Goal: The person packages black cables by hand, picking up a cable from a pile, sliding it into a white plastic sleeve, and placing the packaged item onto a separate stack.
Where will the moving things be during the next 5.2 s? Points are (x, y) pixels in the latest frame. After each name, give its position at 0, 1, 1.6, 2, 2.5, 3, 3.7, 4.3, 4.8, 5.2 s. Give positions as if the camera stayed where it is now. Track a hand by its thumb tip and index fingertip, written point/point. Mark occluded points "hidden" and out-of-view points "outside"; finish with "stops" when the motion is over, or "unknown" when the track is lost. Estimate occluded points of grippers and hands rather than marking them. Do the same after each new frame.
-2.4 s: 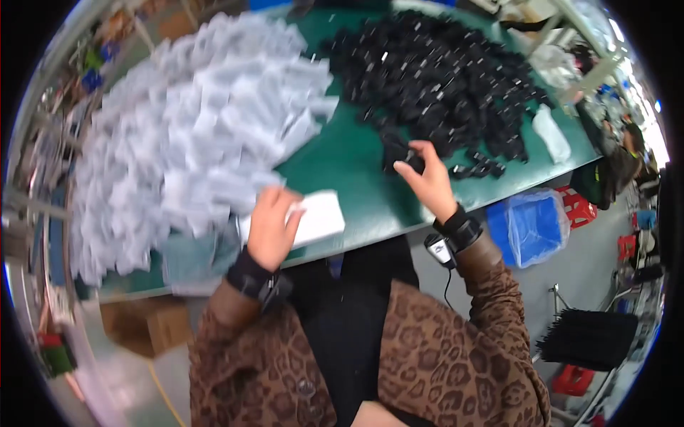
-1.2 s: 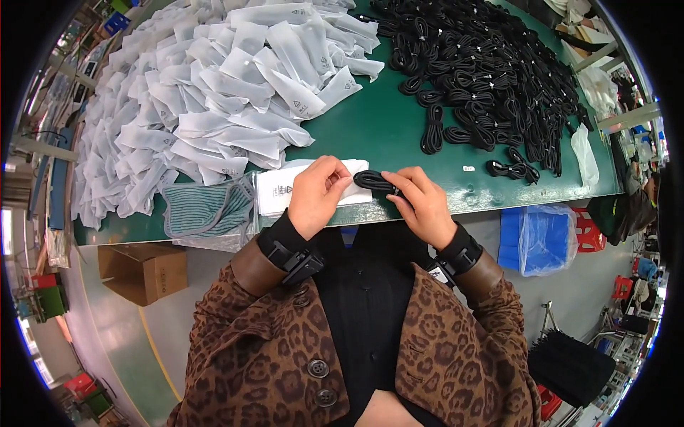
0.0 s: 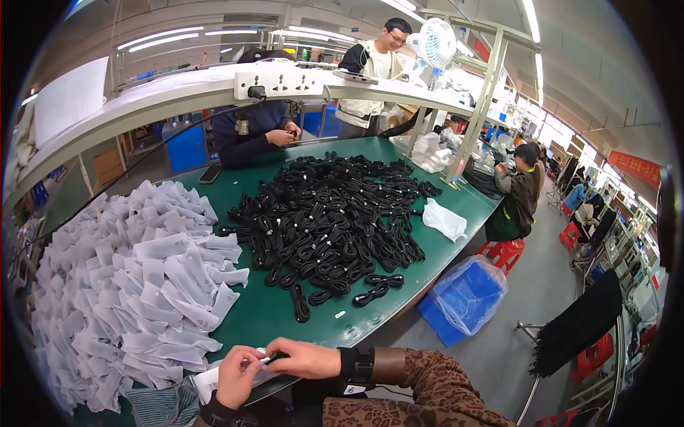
coiled black cable: (300, 302) (297, 313) (288, 339) (283, 345) (282, 349) (296, 362) hidden hidden hidden hidden
coiled black cable: hidden hidden hidden hidden (330, 292) (330, 292) (339, 286) (286, 341) (283, 359) (290, 362)
left hand: (257, 364)/(253, 363) (262, 376)/(257, 370) (265, 374)/(262, 373) (260, 376)/(256, 375) (260, 365)/(257, 365) (272, 373)/(269, 371) (145, 282)/(141, 274) (267, 368)/(262, 365) stops
right hand: (281, 377)/(272, 370) (305, 328)/(301, 314) (296, 342)/(296, 334) (292, 348)/(289, 339) (297, 351)/(287, 341) (296, 364)/(288, 356) (338, 284)/(333, 270) (304, 343)/(294, 331) (304, 357)/(287, 348) (293, 364)/(281, 355)

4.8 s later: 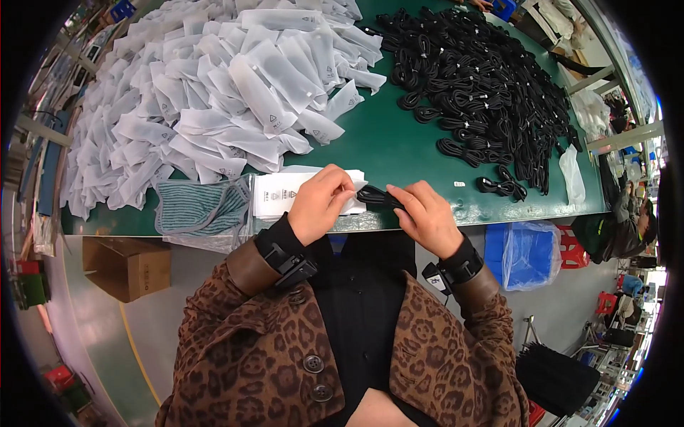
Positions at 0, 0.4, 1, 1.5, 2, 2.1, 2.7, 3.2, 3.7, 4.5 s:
coiled black cable: (382, 197) (386, 204) (362, 107) (379, 143) (377, 151) (378, 153) (374, 155) (396, 178) hidden hidden
white plastic sleeve: (308, 193) (311, 193) (340, 106) (396, 164) (395, 182) (396, 185) (396, 192) (399, 181) (322, 63) hidden
coiled black cable: (453, 147) (453, 147) (453, 147) (453, 147) (453, 147) (453, 147) (453, 147) (453, 147) (453, 147) (396, 175)
white plastic sleeve: hidden hidden (336, 195) (336, 195) (336, 195) (336, 195) (336, 195) (336, 195) (336, 195) (311, 196)
left hand: (348, 193)/(347, 189) (356, 195)/(357, 192) (339, 94)/(342, 94) (379, 119)/(394, 125) (375, 129)/(381, 140) (376, 131)/(381, 140) (374, 131)/(378, 141) (389, 142)/(397, 148) (325, 51)/(305, 44) (342, 195)/(337, 189)
right hand: (402, 207)/(394, 186) (384, 208)/(378, 189) (441, 162)/(442, 145) (392, 156)/(395, 141) (389, 163)/(393, 153) (389, 163)/(391, 154) (382, 169)/(384, 158) (404, 154)/(411, 151) (465, 127)/(466, 122) (403, 186)/(400, 169)

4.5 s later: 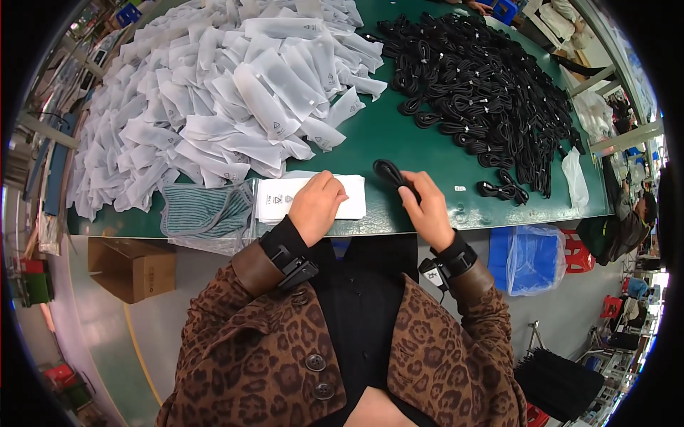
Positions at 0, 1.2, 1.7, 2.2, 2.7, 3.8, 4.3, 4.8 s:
coiled black cable: (397, 179) (367, 168) hidden hidden hidden hidden hidden hidden
white plastic sleeve: (310, 199) (358, 156) (287, 33) hidden hidden hidden hidden hidden
coiled black cable: hidden hidden (423, 108) (422, 122) (400, 163) (388, 200) (378, 207) (387, 202)
left hand: (343, 199)/(338, 193) (351, 145)/(346, 148) (282, 11)/(285, 26) (264, 59)/(265, 50) (356, 203)/(355, 192) (345, 199)/(344, 197) (349, 198)/(349, 194) (355, 192)/(356, 187)
right hand: (404, 189)/(401, 173) (385, 177)/(380, 157) (405, 120)/(413, 112) (426, 143)/(428, 128) (409, 174)/(413, 158) (398, 217)/(399, 197) (396, 221)/(392, 198) (386, 207)/(383, 194)

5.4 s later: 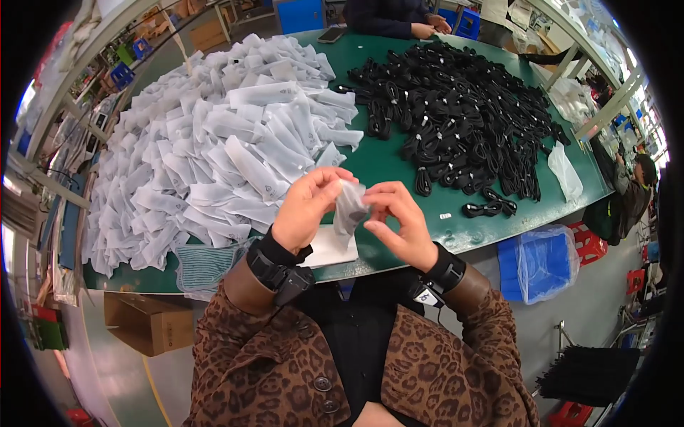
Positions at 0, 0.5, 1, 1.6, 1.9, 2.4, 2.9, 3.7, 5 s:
coiled black cable: hidden (438, 182) (412, 193) (393, 209) (392, 225) (379, 236) (368, 242) (364, 236) (351, 233)
white plastic sleeve: (321, 248) (321, 248) (321, 248) (319, 240) (304, 250) (305, 250) (305, 250) (306, 244) (342, 258)
left hand: (335, 181)/(338, 185) (222, 214)/(214, 199) (231, 264)/(225, 258) (322, 239)/(319, 228) (344, 252)/(340, 242) (346, 244)/(340, 241) (339, 243)/(337, 239) (342, 237)/(341, 232) (342, 214)/(356, 216)
right hand: (372, 222)/(371, 195) (423, 205)/(427, 190) (417, 207)/(420, 192) (399, 220)/(406, 214) (397, 233)/(400, 222) (385, 246)/(385, 229) (384, 253)/(377, 235) (370, 245)/(360, 234) (362, 254)/(361, 237)

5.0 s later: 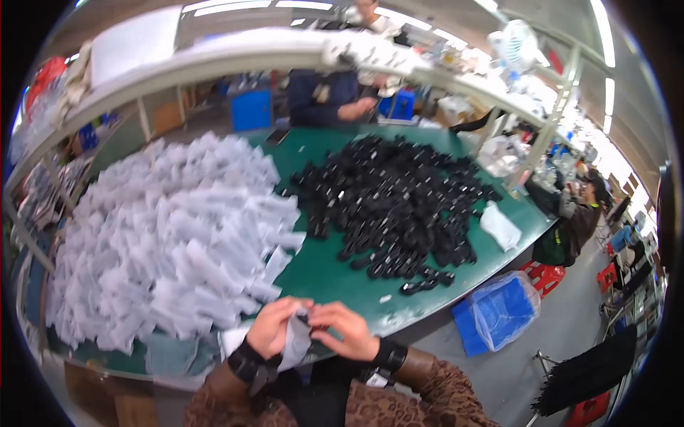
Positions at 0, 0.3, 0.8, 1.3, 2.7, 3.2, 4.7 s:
white plastic sleeve: (296, 338) (308, 333) (241, 231) hidden hidden hidden hidden
coiled black cable: (417, 286) (417, 286) (397, 287) (378, 287) (325, 330) (316, 310) hidden
white plastic sleeve: (237, 341) (237, 341) (237, 341) (263, 331) (261, 329) (265, 317) hidden
bunch of black cables: hidden hidden hidden (316, 221) (316, 221) (316, 221) (318, 205)
left hand: (293, 303)/(306, 304) (296, 294)/(308, 295) (229, 236)/(236, 235) (297, 334)/(294, 325) (300, 329)/(298, 327) (299, 313)/(295, 311) (254, 277)/(255, 236)
right hand: (314, 335)/(311, 321) (320, 316)/(321, 313) (380, 265)/(381, 258) (380, 297)/(384, 292) (331, 332)/(321, 324) (322, 315)/(318, 302) (311, 212)/(307, 196)

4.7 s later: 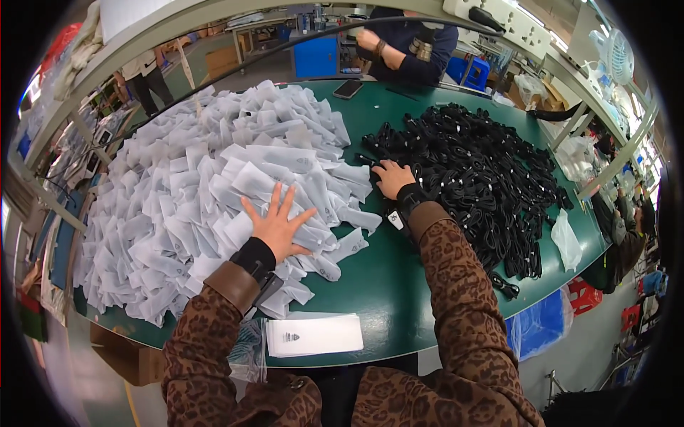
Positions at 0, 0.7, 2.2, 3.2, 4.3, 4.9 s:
bunch of black cables: (387, 181) (409, 244) (406, 267) stops
coiled black cable: hidden hidden (413, 278) (428, 279) (380, 332) (372, 313)
white plastic sleeve: hidden hidden hidden (311, 329) (318, 326) (325, 323)
left hand: (305, 257)/(312, 212) (318, 266)/(319, 233) (353, 336)/(351, 334) (347, 333)/(344, 325) (347, 333)/(346, 330) (347, 314)/(342, 312)
right hand: (377, 186)/(374, 168) (404, 220)/(406, 210) (379, 343)/(374, 325) (424, 290)/(431, 283) (385, 342)/(384, 325) (372, 317)/(373, 305)

